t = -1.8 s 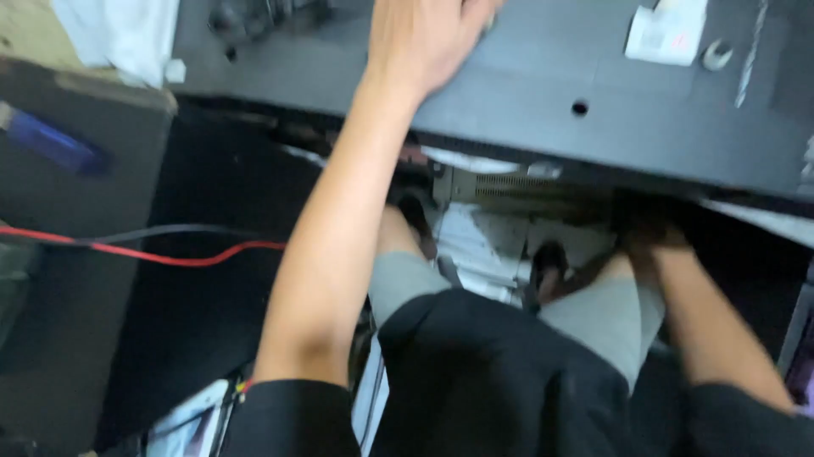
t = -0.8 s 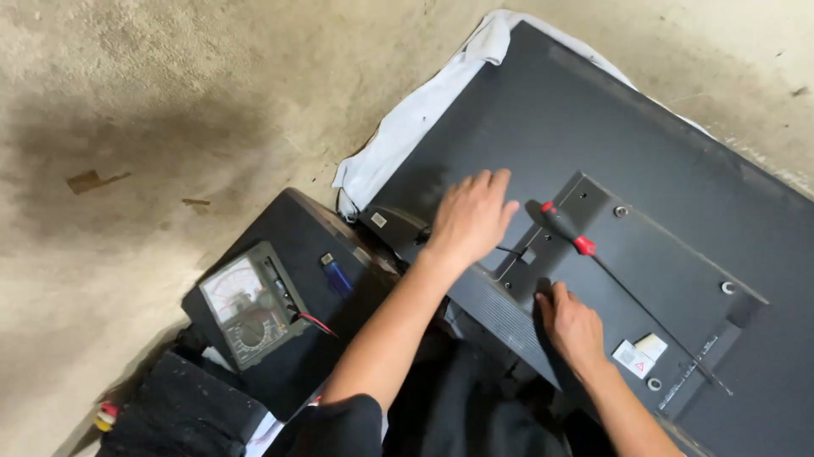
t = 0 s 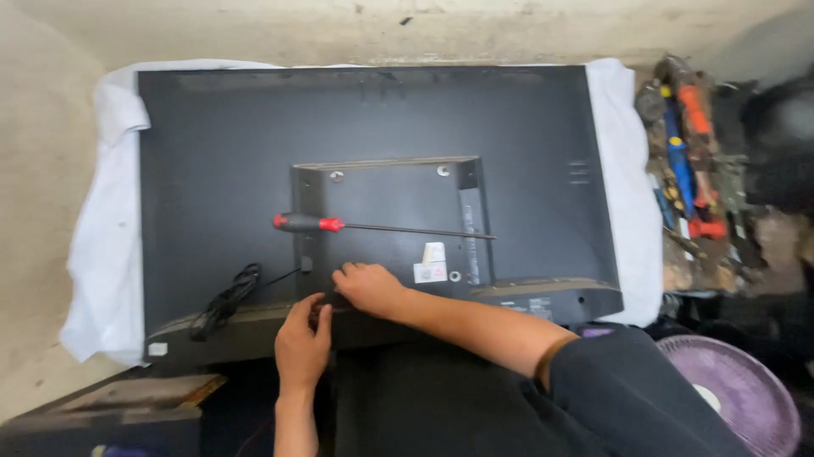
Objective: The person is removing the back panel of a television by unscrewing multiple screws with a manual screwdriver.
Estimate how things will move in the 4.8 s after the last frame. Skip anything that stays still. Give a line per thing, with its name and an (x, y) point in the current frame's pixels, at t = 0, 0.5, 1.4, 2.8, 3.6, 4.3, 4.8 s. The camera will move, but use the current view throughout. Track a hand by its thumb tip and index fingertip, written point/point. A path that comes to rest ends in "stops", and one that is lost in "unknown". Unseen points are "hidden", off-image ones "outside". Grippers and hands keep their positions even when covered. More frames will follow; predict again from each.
left hand: (328, 305)/(325, 296) (155, 234)/(141, 240) (166, 235)/(164, 246) (274, 288)/(264, 278) (225, 296)/(221, 284) (346, 299)/(347, 284) (352, 297)/(348, 282)
right hand: (341, 287)/(348, 282) (337, 293)/(344, 281) (355, 294)/(364, 288) (360, 295)/(365, 287) (361, 290)/(367, 283) (353, 291)/(366, 282) (360, 293)/(367, 285)

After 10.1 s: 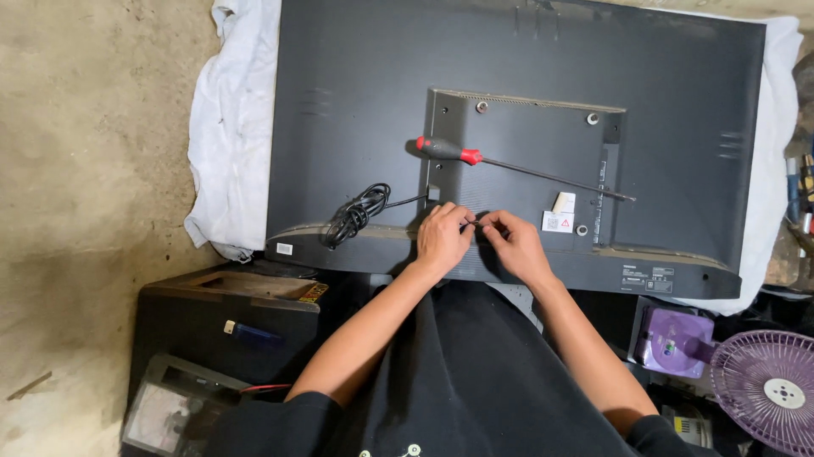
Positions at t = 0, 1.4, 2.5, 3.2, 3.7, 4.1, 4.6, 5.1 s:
long screwdriver with red and black handle: (516, 169) (507, 160) (252, 211) (121, 259) (123, 262) (124, 265) (126, 268) (202, 237)
left hand: (471, 226)/(470, 222) (268, 129)/(249, 122) (91, 338)/(71, 323) (71, 284)/(132, 250) (108, 258)/(119, 273) (168, 239)/(166, 256) (199, 256)/(188, 257) (222, 249)/(227, 253)
right hand: (486, 228)/(481, 223) (525, 171)/(532, 165) (221, 246)/(224, 240) (154, 240)/(156, 239) (61, 295)/(94, 249) (63, 356)/(24, 285) (114, 294)/(19, 270) (179, 280)/(173, 265)

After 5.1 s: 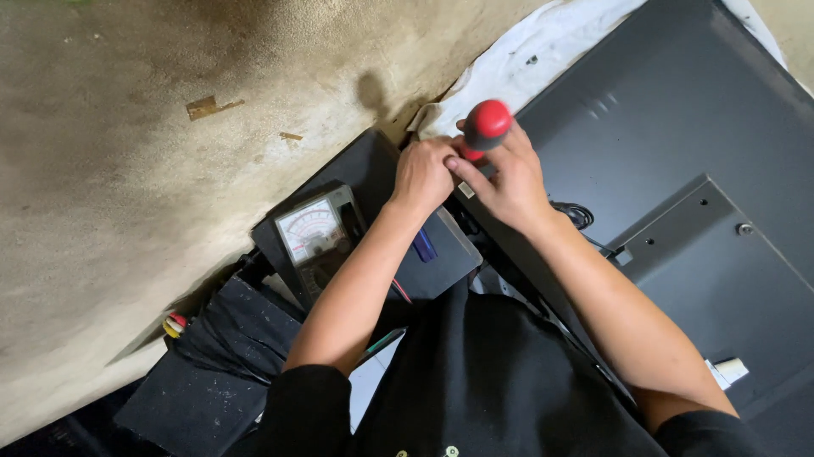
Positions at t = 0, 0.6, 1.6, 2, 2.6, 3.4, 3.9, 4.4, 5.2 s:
long screwdriver with red and black handle: (481, 140) (507, 142) (790, 235) (798, 265) (733, 283) (731, 282) (634, 310) (680, 256) (649, 298)
bundled black power cord: (571, 215) (571, 215) (571, 215) (571, 215) (558, 207) (599, 183) stops
left hand: (462, 156)/(458, 161) (444, 164)/(450, 147) (521, 94)/(531, 94) (509, 101)/(522, 95) (519, 79)/(522, 67) (520, 117)/(523, 93) (536, 123)/(539, 94) (548, 127)/(552, 97) (536, 153)/(547, 133)
right hand: (452, 159)/(457, 144) (471, 159)/(470, 133) (773, 218)/(796, 208) (795, 251)/outside (722, 274)/(724, 268) (699, 260)/(684, 258) (584, 266)/(582, 258) (602, 239)/(594, 229) (591, 255)/(591, 247)

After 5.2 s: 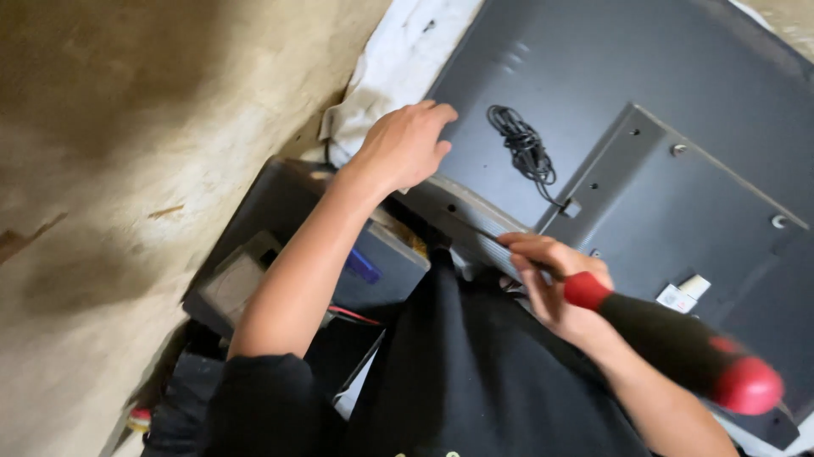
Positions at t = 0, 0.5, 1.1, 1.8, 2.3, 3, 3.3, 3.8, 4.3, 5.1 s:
long screwdriver with red and black handle: (582, 289) (575, 287) (523, 244) (493, 275) (464, 271) (458, 264) (458, 262) (456, 262) (463, 253) (523, 238)
left hand: (442, 145)/(449, 119) (435, 145)/(438, 120) (520, 136)/(534, 125) (550, 187)/(585, 133) (564, 218)/(563, 154) (591, 257)/(580, 180) (586, 254)/(572, 178) (586, 250)/(576, 178) (583, 254)/(579, 176) (385, 197)/(507, 134)
right hand: (518, 255)/(516, 247) (509, 258)/(507, 247) (486, 245)/(479, 241) (475, 260)/(485, 260) (467, 260)/(473, 256) (458, 248)/(471, 253) (453, 242)/(474, 251) (447, 256)/(470, 252) (460, 239)/(476, 245) (469, 219)/(484, 234)

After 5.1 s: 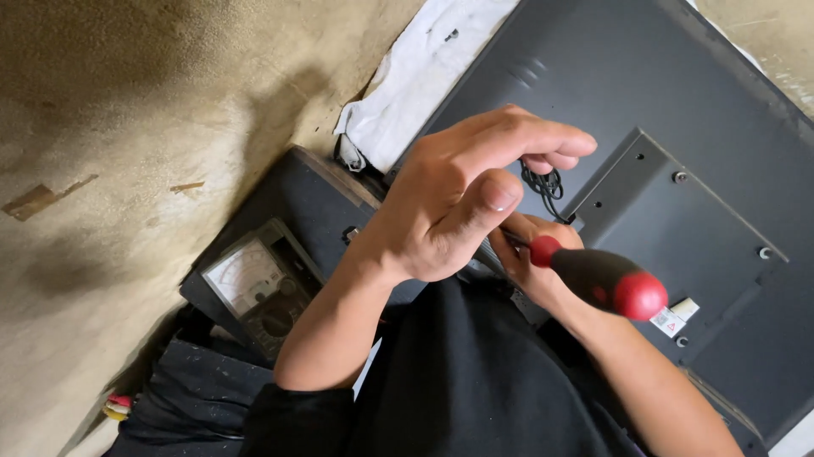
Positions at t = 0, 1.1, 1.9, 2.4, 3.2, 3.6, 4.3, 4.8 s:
long screwdriver with red and black handle: (547, 251) (715, 252) (673, 289) (576, 289) (527, 289) (540, 271) (479, 242) (462, 230)
left hand: (501, 191)/(585, 146) (498, 152)/(497, 164) (435, 147)/(406, 165) (429, 140)/(408, 159) (583, 292)/(630, 241) (587, 295)/(594, 292) (465, 223)/(461, 233) (473, 227)/(476, 215)
right hand: (494, 228)/(508, 245) (752, 259)/(716, 246) (625, 261)/(612, 260) (505, 239)/(505, 238) (470, 263)/(473, 259) (541, 242)/(531, 229) (541, 308)/(510, 226) (493, 276)/(491, 248)

